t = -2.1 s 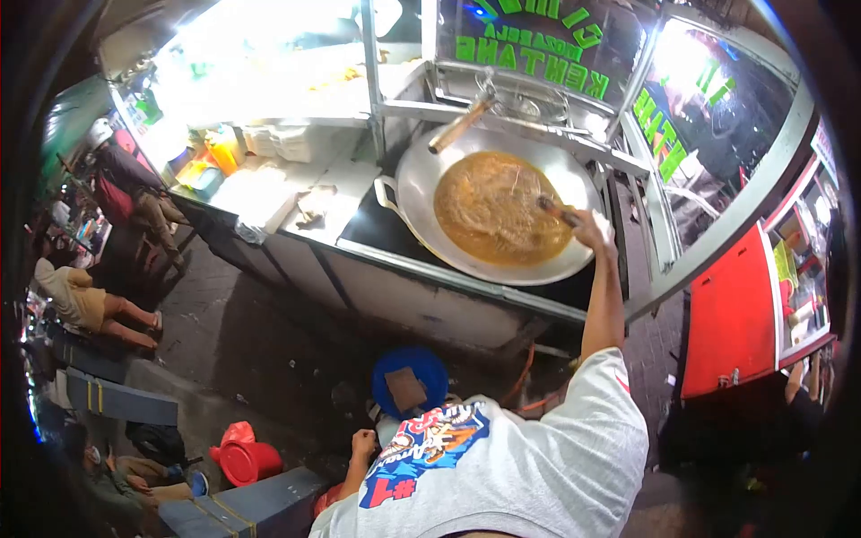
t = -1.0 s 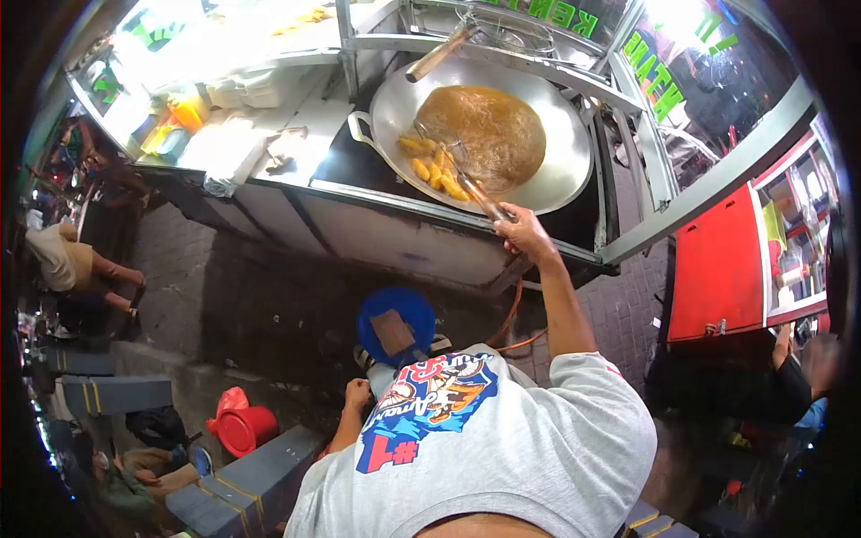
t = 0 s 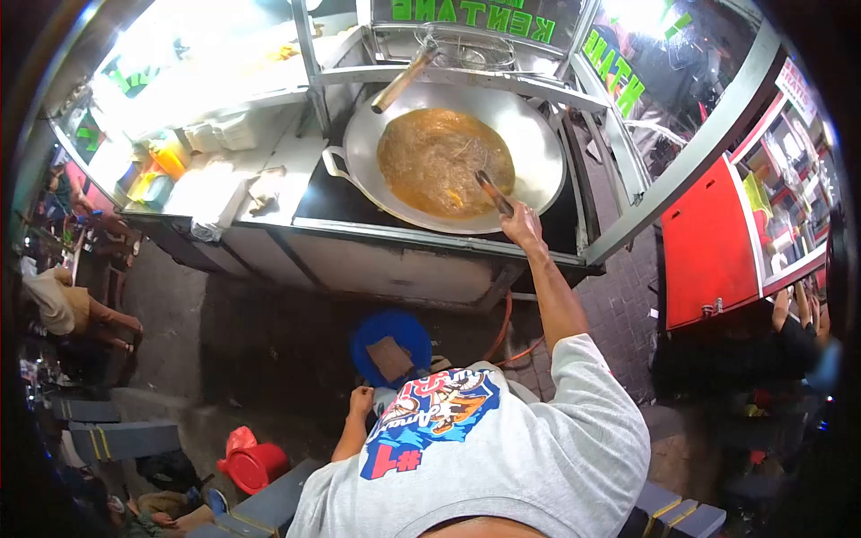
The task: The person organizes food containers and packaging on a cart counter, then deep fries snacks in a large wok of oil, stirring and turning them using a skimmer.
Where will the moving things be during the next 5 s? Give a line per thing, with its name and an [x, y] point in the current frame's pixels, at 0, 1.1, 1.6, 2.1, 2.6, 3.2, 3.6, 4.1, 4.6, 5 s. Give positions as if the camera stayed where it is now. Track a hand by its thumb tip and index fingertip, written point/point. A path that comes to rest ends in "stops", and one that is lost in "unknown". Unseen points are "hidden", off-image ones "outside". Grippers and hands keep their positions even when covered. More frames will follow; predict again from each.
wire skimmer with dark wooden handle: [480, 176] [473, 52] [475, 61] [479, 66] stops
left hand: [372, 388]/[371, 390] [362, 385]/[368, 397] [376, 427]/[372, 433] [372, 380]/[377, 393] [374, 405]/[366, 406] [378, 432]/[381, 442] [379, 433]/[382, 441] [381, 422]/[386, 432] [380, 379]/[376, 386] [367, 399]/[371, 412]
right hand: [506, 215]/[506, 196] [492, 99]/[487, 91] [489, 80]/[486, 84] [524, 198]/[520, 212] [515, 285]/[522, 287] [513, 280]/[517, 276] [513, 280]/[517, 276] [522, 289]/[526, 283] [492, 393]/[496, 396] [479, 372]/[482, 379]

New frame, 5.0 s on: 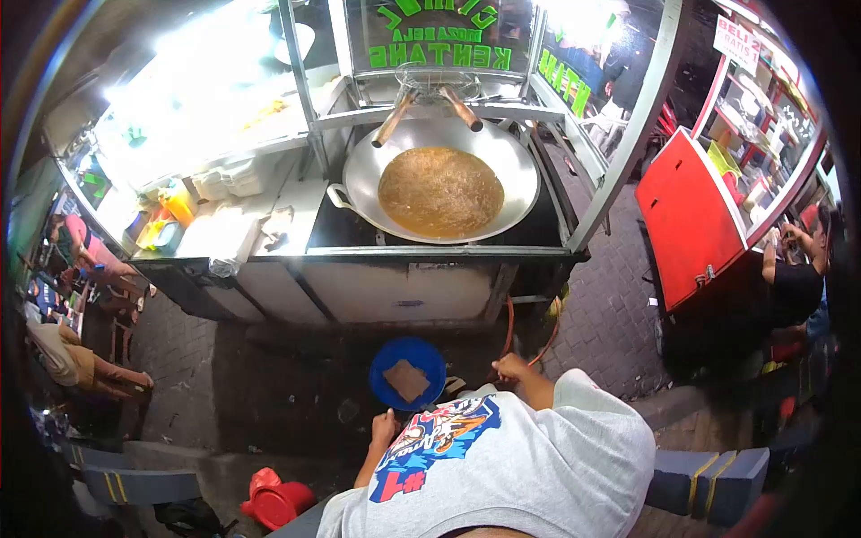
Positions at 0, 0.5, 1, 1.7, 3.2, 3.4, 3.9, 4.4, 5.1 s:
left hand: [391, 409]/[397, 423] [377, 435]/[384, 448] [387, 433]/[397, 444] [390, 433]/[399, 444] [395, 449]/[398, 451] stops
right hand: [493, 368]/[498, 376] [484, 393]/[487, 389] [477, 387]/[480, 386] [490, 388]/[490, 388] [481, 394]/[482, 390] [483, 392]/[486, 389] [484, 395]/[484, 392] [478, 392]/[478, 391] [485, 393]/[485, 391]

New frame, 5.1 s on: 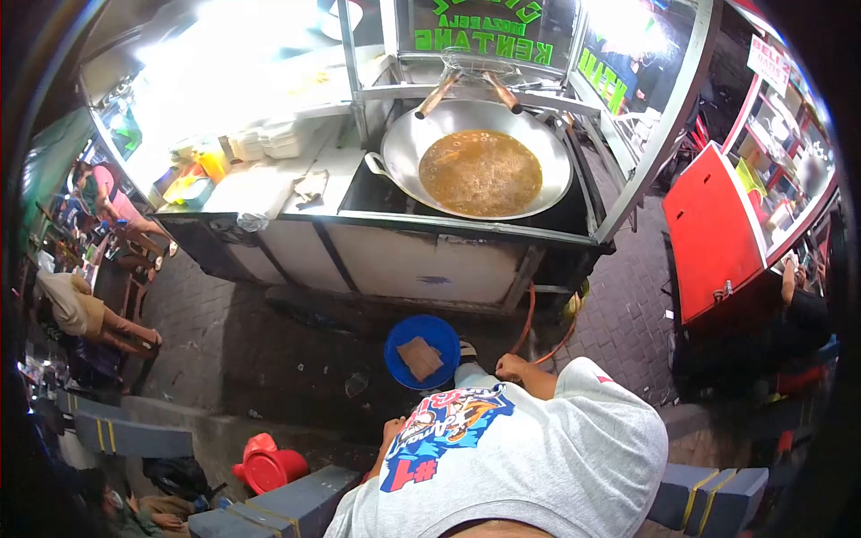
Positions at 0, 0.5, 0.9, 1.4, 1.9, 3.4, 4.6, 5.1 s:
wire skimmer with dark wooden handle: [490, 78] [490, 78] [490, 78] [490, 78] [490, 75] [527, 194] [489, 154] [464, 186]
left hand: [400, 416]/[405, 426] [399, 415]/[402, 423] [392, 397]/[393, 405] [391, 391]/[393, 397] [395, 366]/[397, 371] [390, 387]/[389, 389] [393, 390]/[393, 395] [391, 370]/[390, 373]
right hand: [499, 374]/[499, 373] [486, 372]/[492, 372] [461, 348]/[467, 347] [513, 195]/[512, 205] [517, 85]/[506, 95] [561, 199]/[559, 194] [499, 175]/[498, 159] [483, 206]/[478, 201]

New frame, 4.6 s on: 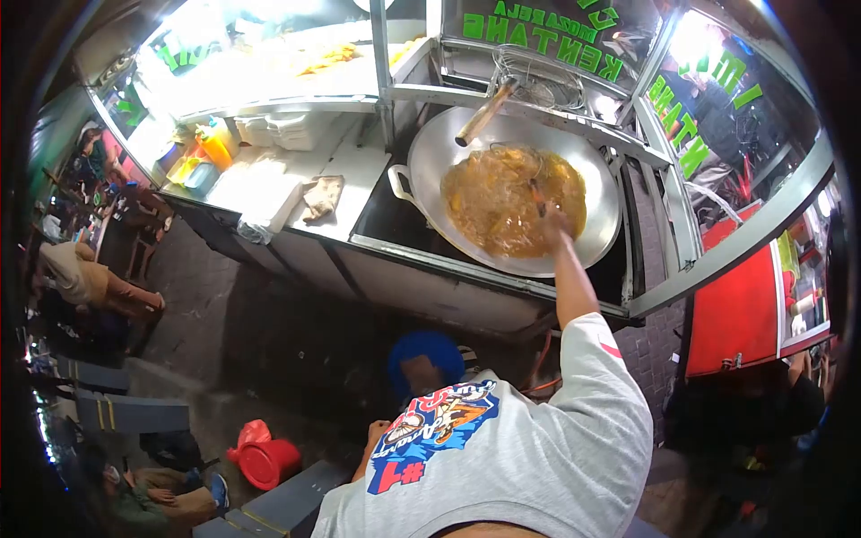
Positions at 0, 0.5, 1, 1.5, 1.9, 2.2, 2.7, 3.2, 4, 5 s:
wire skimmer with dark wooden handle: [534, 187] [502, 229] [574, 250] [547, 240] [528, 201] [546, 173] [502, 211] [537, 237] [540, 233] [511, 204]
left hand: [391, 421]/[391, 423] [392, 403]/[390, 404] [390, 401]/[391, 403] [396, 398]/[397, 400] [391, 397]/[391, 399] [390, 402]/[391, 404] [388, 404]/[388, 406] [389, 401]/[391, 403] [393, 396]/[394, 398] [387, 405]/[389, 407]
right hand: [542, 220]/[545, 200] [518, 264]/[514, 255] [620, 292]/[614, 266] [564, 278]/[559, 263] [532, 216]/[534, 208] [572, 206]/[576, 199] [510, 249]/[514, 235] [579, 287]/[580, 257] [551, 265]/[549, 262] [512, 232]/[515, 216]

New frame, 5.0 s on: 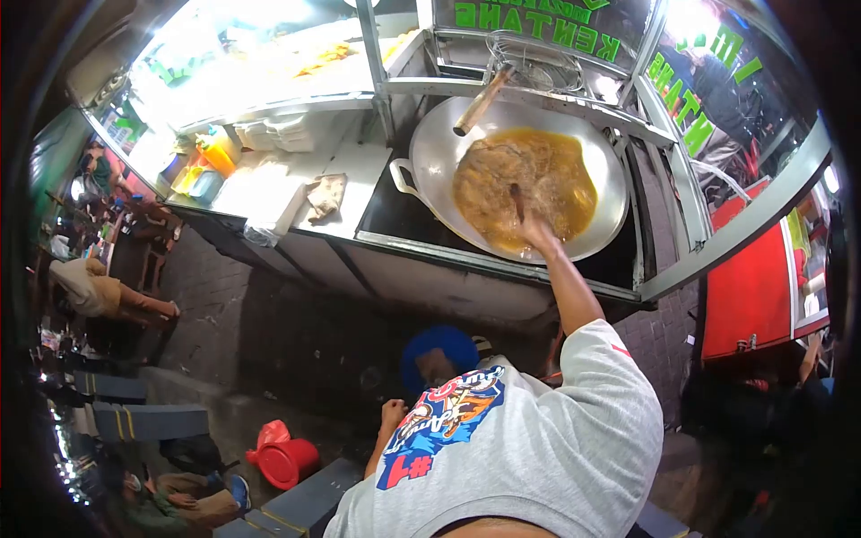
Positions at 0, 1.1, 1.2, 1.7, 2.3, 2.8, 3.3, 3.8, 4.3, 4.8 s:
wire skimmer with dark wooden handle: [515, 191] [580, 256] [566, 245] [538, 193] [551, 180] [499, 217] [572, 256] [547, 217] [541, 163] [521, 185]
right hand: [518, 220]/[520, 203] [623, 283]/[618, 272] [602, 279]/[597, 268] [546, 218]/[542, 195] [551, 191]/[554, 173] [522, 256]/[525, 235] [631, 276]/[623, 255] [558, 255]/[557, 241] [568, 182]/[571, 171] [530, 220]/[532, 200]

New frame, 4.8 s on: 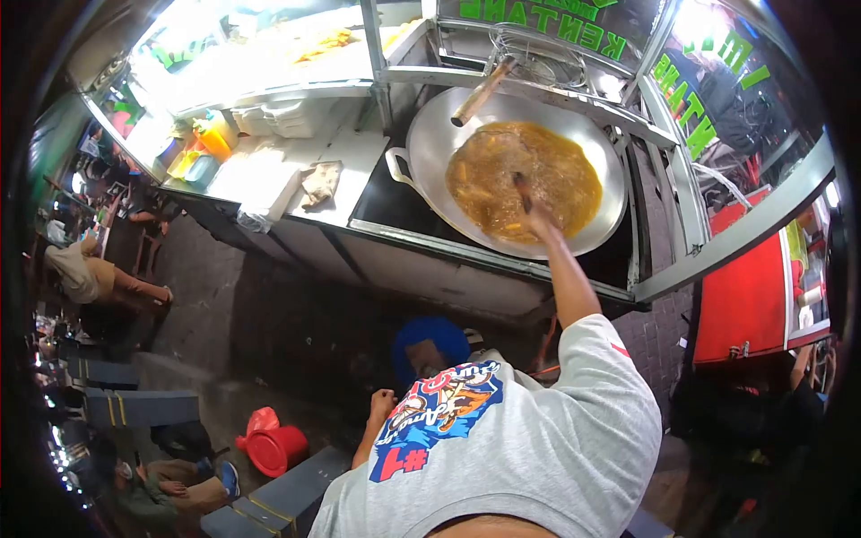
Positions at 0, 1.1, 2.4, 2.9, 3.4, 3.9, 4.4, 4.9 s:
wire skimmer with dark wooden handle: [518, 179] [562, 251] [548, 153] [506, 186] [507, 228] [595, 258] [548, 202] [559, 155]
right hand: [526, 215]/[529, 195] [605, 299]/[602, 271] [577, 177]/[580, 173] [501, 217]/[508, 198] [535, 276]/[535, 256] [646, 283]/[637, 262] [561, 225]/[558, 210] [583, 186]/[585, 181]

